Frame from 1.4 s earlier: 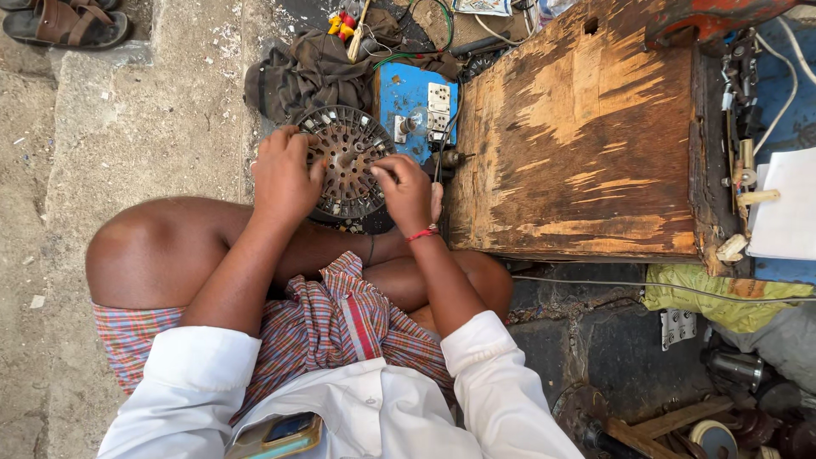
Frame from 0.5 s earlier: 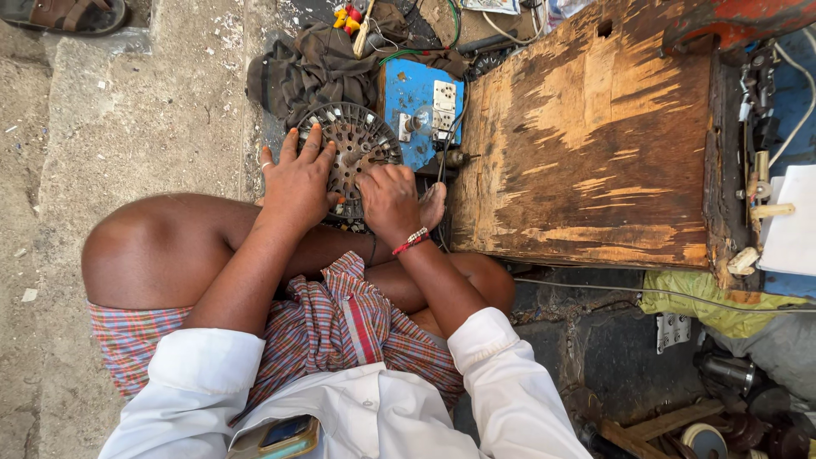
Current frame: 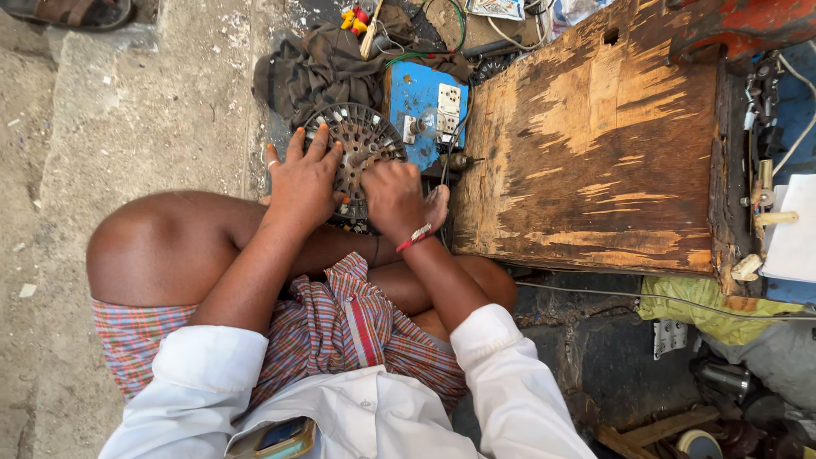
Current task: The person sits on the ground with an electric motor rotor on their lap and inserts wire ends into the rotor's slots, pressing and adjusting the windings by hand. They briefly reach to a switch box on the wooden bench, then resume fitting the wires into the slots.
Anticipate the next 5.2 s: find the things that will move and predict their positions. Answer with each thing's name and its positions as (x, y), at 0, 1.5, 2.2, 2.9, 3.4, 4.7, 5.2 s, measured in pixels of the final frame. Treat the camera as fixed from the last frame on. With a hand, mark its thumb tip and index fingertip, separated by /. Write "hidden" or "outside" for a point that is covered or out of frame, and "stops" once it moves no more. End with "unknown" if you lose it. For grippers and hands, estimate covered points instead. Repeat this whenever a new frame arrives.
left hand: (340, 200)/(337, 143) (352, 201)/(344, 149) (358, 201)/(344, 138) (357, 202)/(350, 141) (356, 200)/(349, 142) (356, 201)/(349, 144) (363, 201)/(351, 145)
right hand: (374, 177)/(368, 176) (394, 173)/(391, 167) (375, 172)/(378, 164) (379, 169)/(375, 169) (380, 169)/(376, 167) (374, 175)/(373, 172) (389, 167)/(385, 162)

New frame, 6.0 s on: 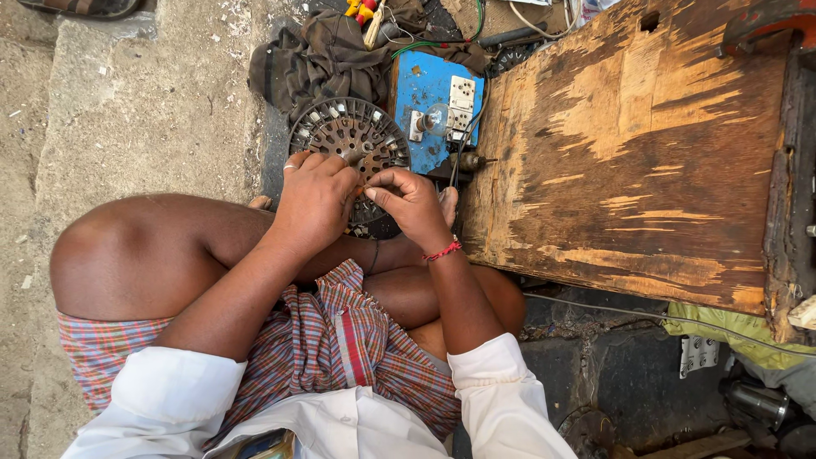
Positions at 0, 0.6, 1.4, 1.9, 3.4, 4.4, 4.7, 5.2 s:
thin metal wire tool: (362, 189) hidden hidden hidden (374, 176) (366, 175) (364, 173) hidden
left hand: (355, 190)/(354, 181) (342, 201)/(329, 141) stops

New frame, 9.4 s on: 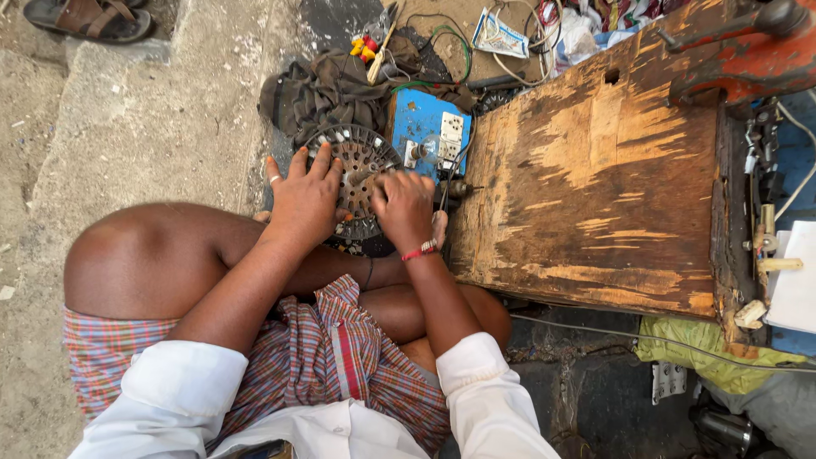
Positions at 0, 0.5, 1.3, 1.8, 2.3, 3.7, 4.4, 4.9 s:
right hand: (377, 186)/(379, 182) (377, 189)/(380, 185) (373, 181)/(379, 177) (374, 185)/(376, 182) (374, 183)/(378, 178) (371, 173)/(373, 165) (374, 184)/(376, 178) (370, 185)/(379, 184)

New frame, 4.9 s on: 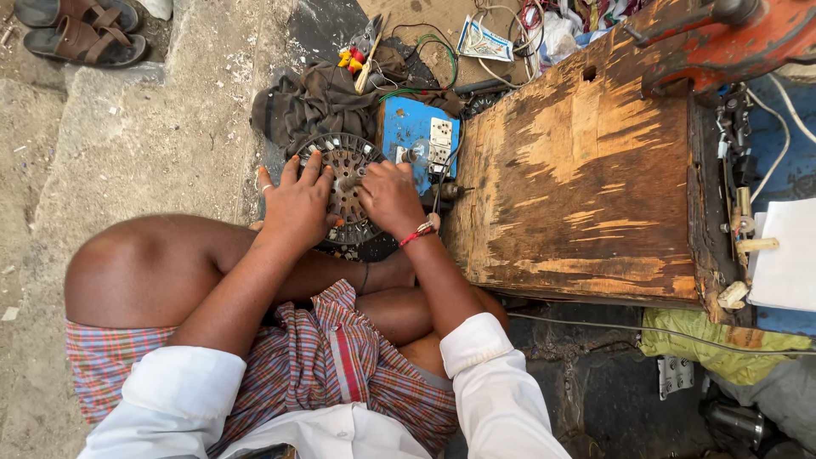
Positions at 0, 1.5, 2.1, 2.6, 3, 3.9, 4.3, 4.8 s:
right hand: (360, 190)/(368, 188) (366, 193)/(367, 187) (364, 188)/(367, 184) (364, 185)/(367, 179) (361, 180)/(364, 174) stops

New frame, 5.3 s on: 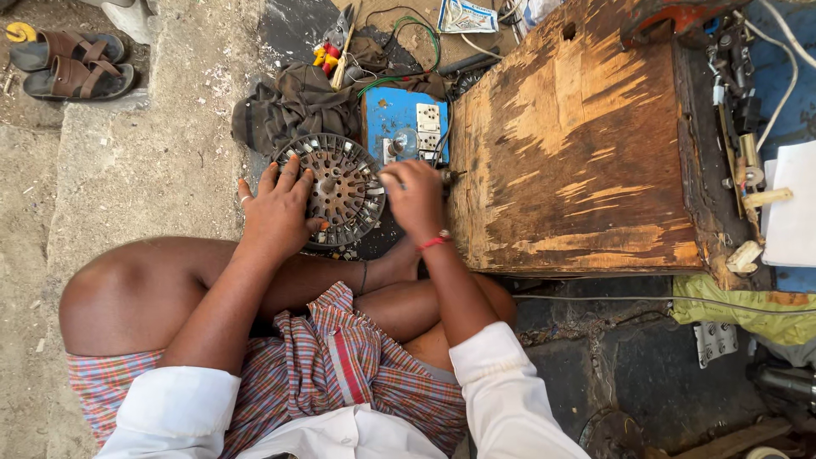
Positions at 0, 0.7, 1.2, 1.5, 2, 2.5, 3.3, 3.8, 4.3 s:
slotted metal rotor disc with shaft: (328, 189) (347, 190) (428, 257) (393, 241) (334, 189) (334, 189) (329, 189) stops
thin metal wire tool: (380, 176) (438, 183) (437, 185) (437, 187) (409, 187) (447, 184) (383, 192) (348, 187) (346, 171)
left hand: (324, 227)/(308, 170) (356, 194)/(353, 179) (430, 285)/(442, 246) (370, 272)/(399, 234) (335, 191)/(329, 183) (333, 194)/(326, 179) (329, 202)/(311, 170) (340, 236)/(314, 172) (338, 236)/(318, 165)
right hand: (385, 178)/(386, 178) (439, 172)/(435, 172) (442, 171)/(438, 170) (440, 176)/(436, 175) (416, 185)/(412, 183) (446, 210)/(439, 210) (386, 195)/(385, 193) (353, 192)/(351, 186) (347, 181)/(350, 172)

